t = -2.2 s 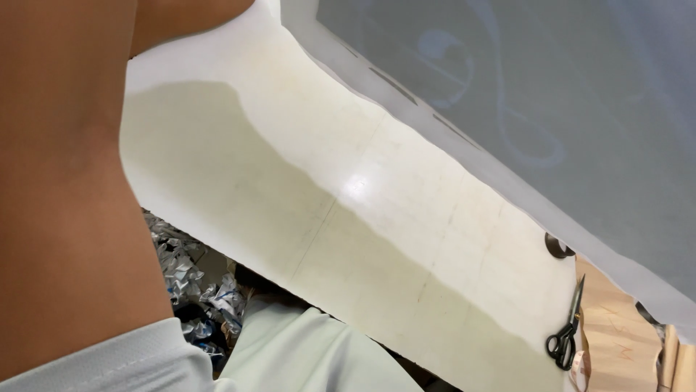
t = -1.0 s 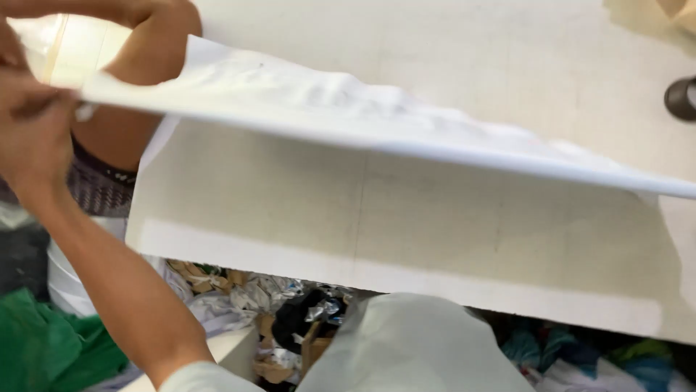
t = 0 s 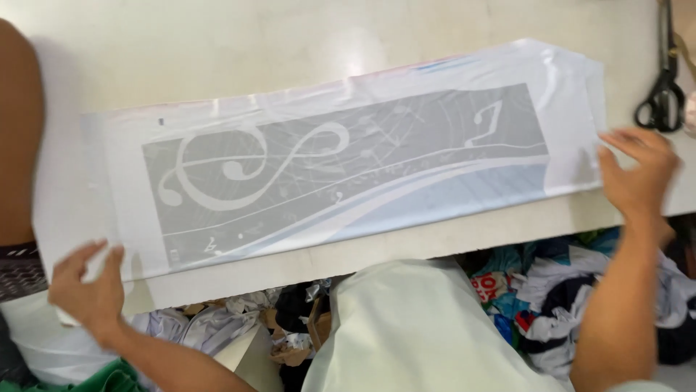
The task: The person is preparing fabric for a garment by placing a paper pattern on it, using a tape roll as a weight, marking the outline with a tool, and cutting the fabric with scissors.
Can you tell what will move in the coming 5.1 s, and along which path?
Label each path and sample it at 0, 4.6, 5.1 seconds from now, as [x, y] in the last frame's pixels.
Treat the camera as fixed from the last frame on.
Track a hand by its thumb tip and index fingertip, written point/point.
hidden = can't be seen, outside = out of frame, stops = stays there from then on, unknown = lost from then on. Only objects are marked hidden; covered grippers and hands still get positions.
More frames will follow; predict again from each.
left hand: [121, 246]/[106, 240] [649, 248]/[673, 225] [510, 250]/[504, 228]

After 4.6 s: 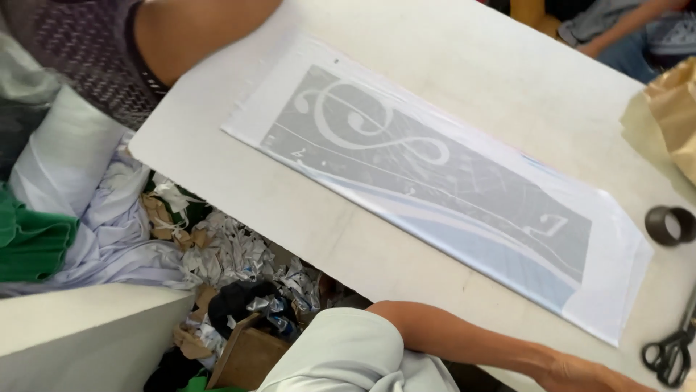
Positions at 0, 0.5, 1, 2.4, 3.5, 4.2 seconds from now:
brown paper pattern marked XSM: hidden [590, 311] [512, 211] [467, 204] [475, 219] [474, 218]
left hand: [642, 387]/outside [534, 292]/[533, 280] [421, 164]/[415, 155] [384, 155]/[373, 154] [398, 168]/[385, 168] [398, 168]/[385, 168]

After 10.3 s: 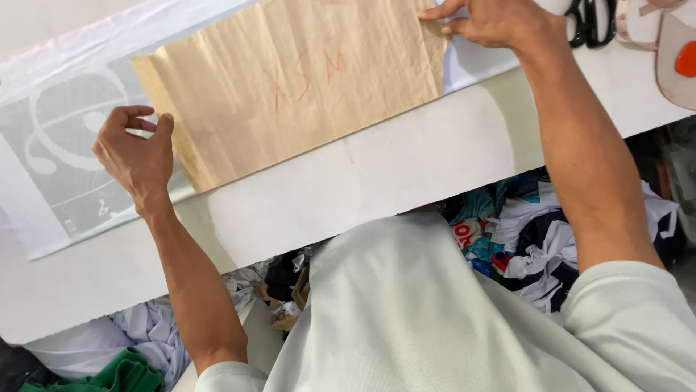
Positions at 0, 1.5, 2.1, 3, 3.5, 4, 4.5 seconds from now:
brown paper pattern marked XSM: [299, 87] [303, 90] [278, 90] stops
orange tailor's chalk: [686, 59] [686, 59] [686, 59] [686, 59] [691, 59] [587, 89] [397, 122]
right hand: [447, 27]/[423, 17] [445, 28]/[416, 23] [442, 29]/[419, 23] [493, 29]/[490, 3] [667, 59]/outside [592, 84]/[588, 85] [401, 123]/[413, 142]

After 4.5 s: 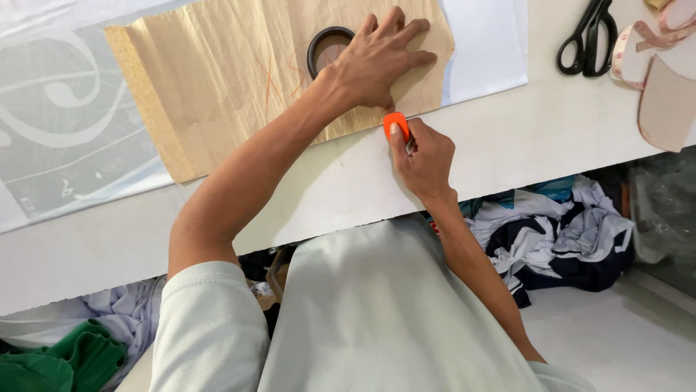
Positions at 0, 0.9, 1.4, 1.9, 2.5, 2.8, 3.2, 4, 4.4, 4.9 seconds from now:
brown paper pattern marked XSM: [272, 76] [272, 76] [272, 76] [272, 76] [272, 76] [272, 76] [272, 76] [277, 68] [283, 71] [264, 60]
orange tailor's chalk: [396, 126] [412, 170] [423, 174] [512, 99] [483, 41] [475, 39] [473, 44] [551, 136] [557, 140] [532, 128]
left hand: [389, 106]/[431, 62] [392, 105]/[431, 63] [395, 111]/[435, 61] [423, 80]/[450, 44] [421, 81]/[451, 41] [419, 81]/[447, 41] [420, 79]/[450, 40] [435, 50]/[451, 41] [443, 17]/[469, 32] [439, 17]/[443, 24]
right hand: [400, 127]/[410, 148] [414, 168]/[429, 191] [421, 176]/[422, 183] [500, 102]/[499, 114] [479, 52]/[508, 65] [470, 53]/[496, 67] [469, 53]/[481, 74] [551, 136]/[533, 161] [555, 140]/[532, 160] [582, 129]/[575, 162]

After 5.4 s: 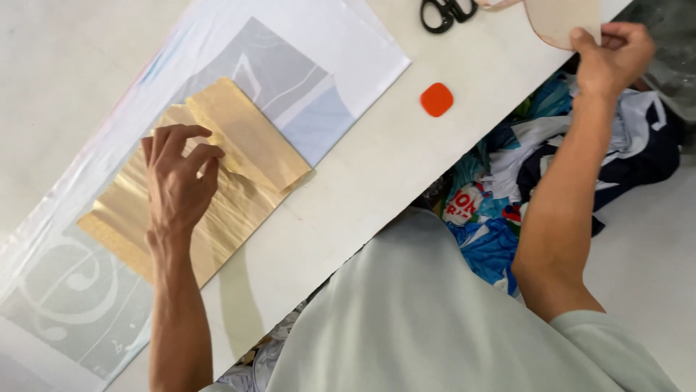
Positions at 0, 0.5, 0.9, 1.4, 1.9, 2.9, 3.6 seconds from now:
brown paper pattern marked XSM: [212, 191] [218, 185] [218, 185] [206, 181] [223, 172] [210, 158] [206, 193]
dark tape roll: [247, 140] [247, 140] [247, 143] [249, 138] [240, 148] [239, 175] hidden
curved cardboard template: [563, 20] [447, 88] [384, 107] [384, 107] [384, 107] [384, 107] [385, 116]
left hand: [209, 149]/[216, 153] [202, 158]/[213, 162] [241, 150]/[225, 132] [257, 163]/[235, 140] [249, 172]/[223, 164] [300, 69]/[319, 59] [184, 198]/[188, 198]
right hand: [579, 23]/[600, 25] [452, 133]/[460, 119] [405, 161]/[418, 141] [293, 164]/[275, 154] [295, 159]/[279, 150] [349, 129]/[343, 115] [399, 107]/[424, 100]

